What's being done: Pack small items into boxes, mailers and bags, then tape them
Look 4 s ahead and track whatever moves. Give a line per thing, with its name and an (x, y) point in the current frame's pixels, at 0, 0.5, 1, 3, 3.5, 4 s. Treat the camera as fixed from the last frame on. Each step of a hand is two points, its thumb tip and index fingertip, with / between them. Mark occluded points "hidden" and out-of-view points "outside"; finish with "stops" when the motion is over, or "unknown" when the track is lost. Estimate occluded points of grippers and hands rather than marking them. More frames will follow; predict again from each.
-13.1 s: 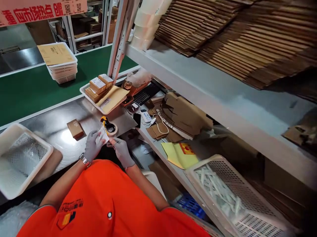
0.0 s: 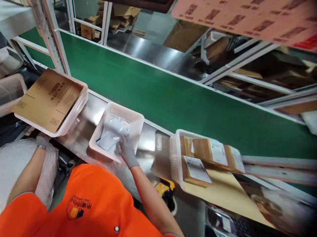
white perforated plastic basket: (117, 132) (116, 131) (117, 130) (106, 128) stops
clear plastic zip bag: (112, 132) (112, 131) (113, 132) (146, 158) stops
thin black strip: hidden hidden (118, 134) (126, 151) (126, 159) (129, 164)
right hand: (119, 145)/(121, 135) (114, 140)/(112, 142) (108, 143)/(109, 144) unknown

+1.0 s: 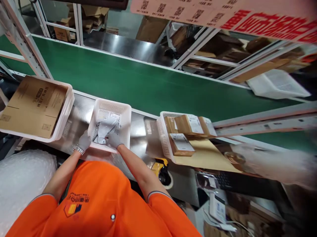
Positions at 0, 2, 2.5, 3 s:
white perforated plastic basket: (110, 125) (99, 125) stops
clear plastic zip bag: (106, 128) (140, 145) stops
thin black strip: (112, 128) (122, 143) (123, 150) (127, 154)
left hand: (89, 137)/(89, 130) (130, 162)/(131, 160) unknown

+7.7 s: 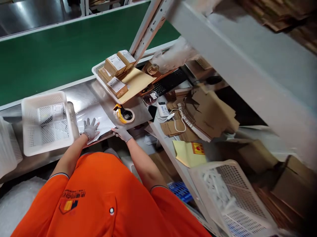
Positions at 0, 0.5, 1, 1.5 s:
thin black strip: (103, 137) (103, 133) (103, 130) (100, 137)
left hand: (99, 132)/(98, 123) (94, 132)/(91, 123) (94, 136)/(93, 126) (96, 140)/(97, 133)

